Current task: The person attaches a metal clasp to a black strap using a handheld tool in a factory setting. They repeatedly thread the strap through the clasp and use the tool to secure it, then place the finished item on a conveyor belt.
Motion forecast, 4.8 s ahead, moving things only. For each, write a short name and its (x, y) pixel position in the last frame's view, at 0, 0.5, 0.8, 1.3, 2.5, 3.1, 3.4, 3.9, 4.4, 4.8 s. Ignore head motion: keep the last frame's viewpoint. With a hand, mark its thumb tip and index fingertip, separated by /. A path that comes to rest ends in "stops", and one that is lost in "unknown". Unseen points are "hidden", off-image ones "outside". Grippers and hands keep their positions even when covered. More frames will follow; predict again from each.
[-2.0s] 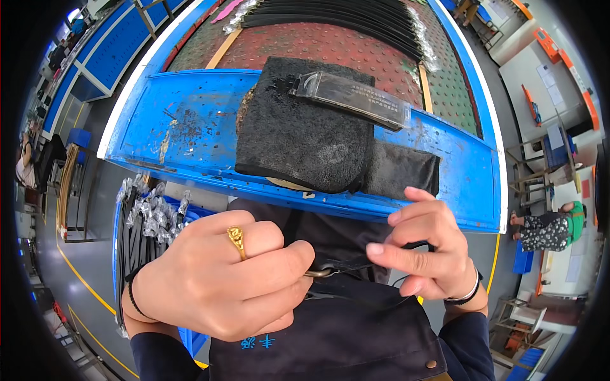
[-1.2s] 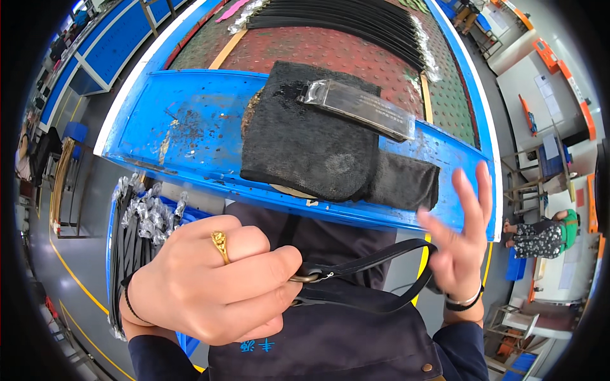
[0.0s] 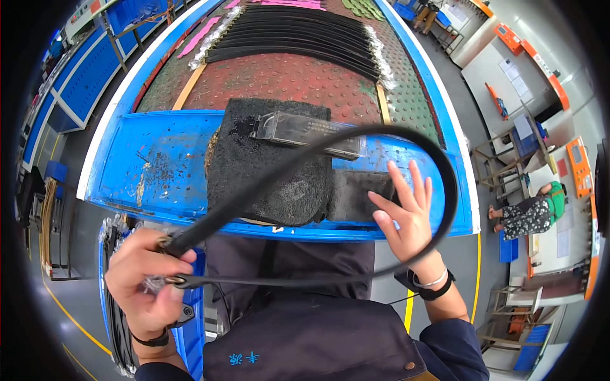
black leather strap with metal clasps: (434, 150) (311, 42) (243, 49) (291, 92) (365, 152) (390, 151) (391, 140) (221, 36) (166, 15) (245, 2)
clear box-shaped roller tool: (310, 134) (310, 134) (316, 136) (459, 185) (388, 255) (381, 254) (423, 243) (461, 155) (296, 134) (296, 134)
left hand: (187, 285)/(184, 263) (143, 260)/(138, 242) (153, 257)/(144, 240) (187, 258)/(186, 241) (252, 273)/(259, 259) (250, 281)/(265, 265) (244, 277)/(253, 262) (154, 224)/(148, 214) (131, 246)/(129, 245) (218, 256)/(201, 249)
right hand: (379, 214)/(377, 199) (361, 166)/(371, 120) (361, 166)/(371, 133) (511, 196)/(490, 149) (468, 282)/(477, 181) (471, 258)/(459, 162) (496, 236)/(478, 167) (509, 184)/(492, 131) (356, 146)/(364, 116) (363, 231)/(361, 219)

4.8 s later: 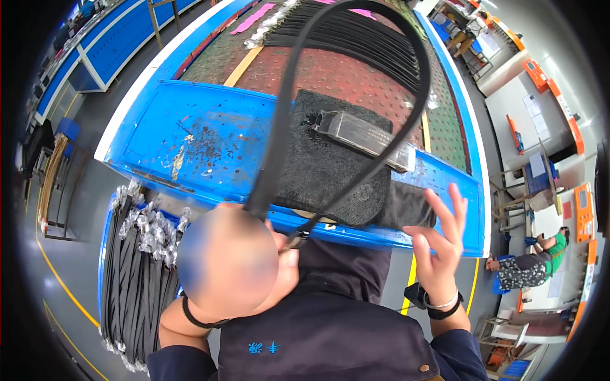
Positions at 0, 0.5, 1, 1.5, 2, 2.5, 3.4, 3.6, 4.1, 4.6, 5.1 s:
black leather strap with metal clasps: (381, 8) (462, 37) (481, 52) (442, 89) (469, 154) (468, 112) (488, 153) (483, 135) (524, 181) (447, 229) (427, 235)
left hand: (289, 249)/(278, 241) (326, 268)/(337, 261) (334, 270)/(343, 268) (324, 263)/(304, 250) (345, 292)/(337, 281) (323, 280)/(326, 267) (335, 291)/(351, 283) (329, 286)/(342, 277) (363, 230)/(351, 247) (350, 246)/(350, 230) (323, 272)/(333, 258)
right hand: (409, 239)/(407, 228) (363, 302)/(362, 271) (372, 315)/(372, 278) (423, 236)/(422, 224) (406, 294)/(399, 267) (425, 235)/(423, 224) (443, 296)/(426, 249) (435, 272)/(433, 245) (448, 262)/(457, 246) (427, 249)/(432, 229) (406, 263)/(407, 239)

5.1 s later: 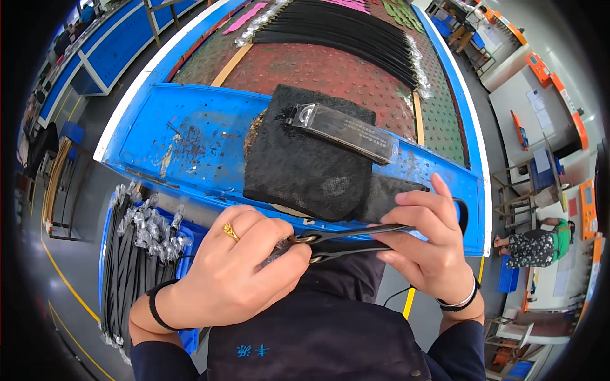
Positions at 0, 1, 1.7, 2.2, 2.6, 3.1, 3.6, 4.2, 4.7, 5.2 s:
black leather strap with metal clasps: (405, 231) (390, 254) (331, 269) (347, 263) (329, 278) (348, 271) (395, 246) (339, 281) (386, 269) (438, 216)
clear box-shaped roller tool: (343, 131) (448, 215) (405, 266) (419, 270) (404, 272) (421, 265) (417, 198) (347, 131) (341, 131) (341, 131)
left hand: (292, 266)/(298, 252) (264, 288)/(261, 280) (287, 295)/(286, 288) (280, 294)/(282, 286) (284, 301)/(282, 293) (274, 295)/(273, 291) (242, 286)/(231, 281) (224, 281)/(213, 283) (256, 275)/(247, 277) (287, 267)/(282, 270)
right hand: (384, 262)/(385, 236) (503, 219)/(487, 175) (469, 284)/(485, 210) (478, 295)/(501, 222) (480, 283)/(487, 202) (490, 278)/(496, 205) (490, 224)/(492, 161) (399, 156)/(402, 131) (411, 212)/(408, 196) (473, 230)/(465, 208)

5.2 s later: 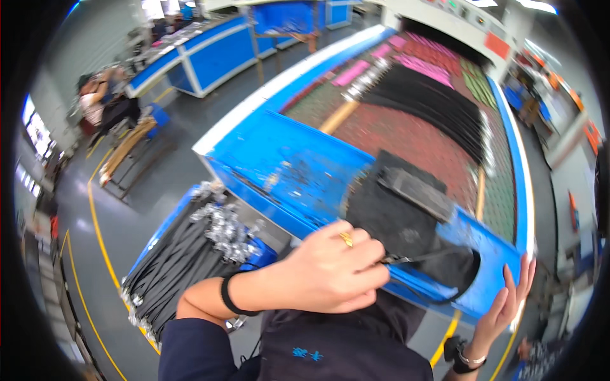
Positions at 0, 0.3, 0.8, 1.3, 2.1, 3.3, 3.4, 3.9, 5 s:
black leather strap with metal clasps: (475, 259) (492, 269) (486, 275) (470, 282) (448, 299) (423, 308) (420, 308) (405, 307) (498, 273)
left hand: (365, 279)/(364, 278) (374, 301)/(384, 294) (375, 307)/(382, 301) (371, 312)/(382, 305) (350, 301)/(367, 302) (337, 307)/(352, 304) (338, 308)/(353, 305) (346, 311)/(359, 308) (329, 283)/(338, 270)
right hand: (502, 287)/(500, 271) (407, 348)/(420, 314) (396, 346)/(410, 309) (417, 345)/(419, 303) (416, 346)/(418, 314) (444, 346)/(430, 305) (436, 360)/(418, 314) (429, 359)/(412, 313) (447, 283)/(455, 269)

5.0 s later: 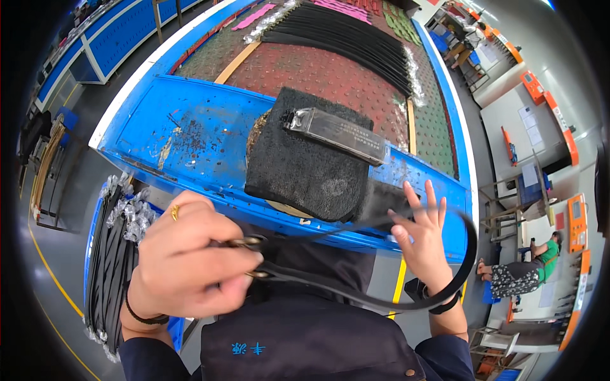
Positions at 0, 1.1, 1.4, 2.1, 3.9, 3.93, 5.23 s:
black leather strap with metal clasps: (469, 229) (401, 113) (411, 148) (399, 157) (293, 44) (302, 42) (428, 50)
clear box-shaped roller tool: (338, 135) (450, 218) (416, 236) (411, 241) (358, 126) (357, 128) (347, 134)
left hand: (243, 277)/(248, 260) (252, 233)/(262, 213) (283, 251)/(295, 234) (287, 254)/(298, 241) (150, 190)/(152, 197) (149, 193)/(150, 200) (291, 272)/(292, 263)
right hand: (393, 231)/(399, 213) (511, 245)/(512, 182) (480, 259)/(490, 179) (476, 262)/(483, 185) (411, 144)/(407, 122) (401, 143)/(401, 121) (331, 307)/(323, 272)

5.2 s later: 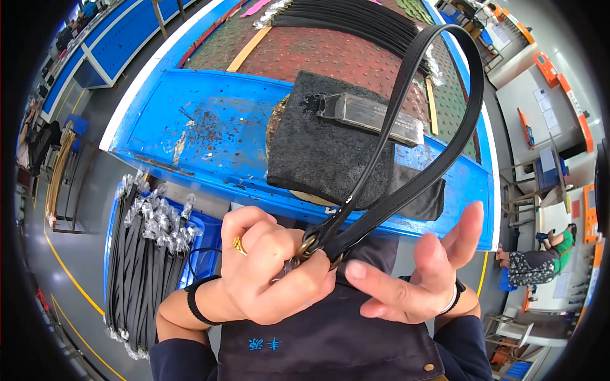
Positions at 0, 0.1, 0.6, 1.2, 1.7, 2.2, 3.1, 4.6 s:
black leather strap with metal clasps: (456, 30) (459, 34) (411, 78) (455, 132) (445, 97) (468, 123) (490, 102) hidden
left hand: (317, 267)/(320, 260) (316, 266)/(318, 261) (296, 245)/(273, 236) (319, 284)/(311, 273) (311, 271)/(308, 263) (324, 284)/(327, 281) (320, 280)/(314, 279) (306, 202)/(322, 171)
right hand: (357, 301)/(352, 268) (356, 305)/(352, 263) (427, 218)/(425, 204) (400, 290)/(391, 257) (432, 227)/(430, 214) (414, 305)/(390, 249) (427, 227)/(427, 207) (468, 183)/(462, 197)

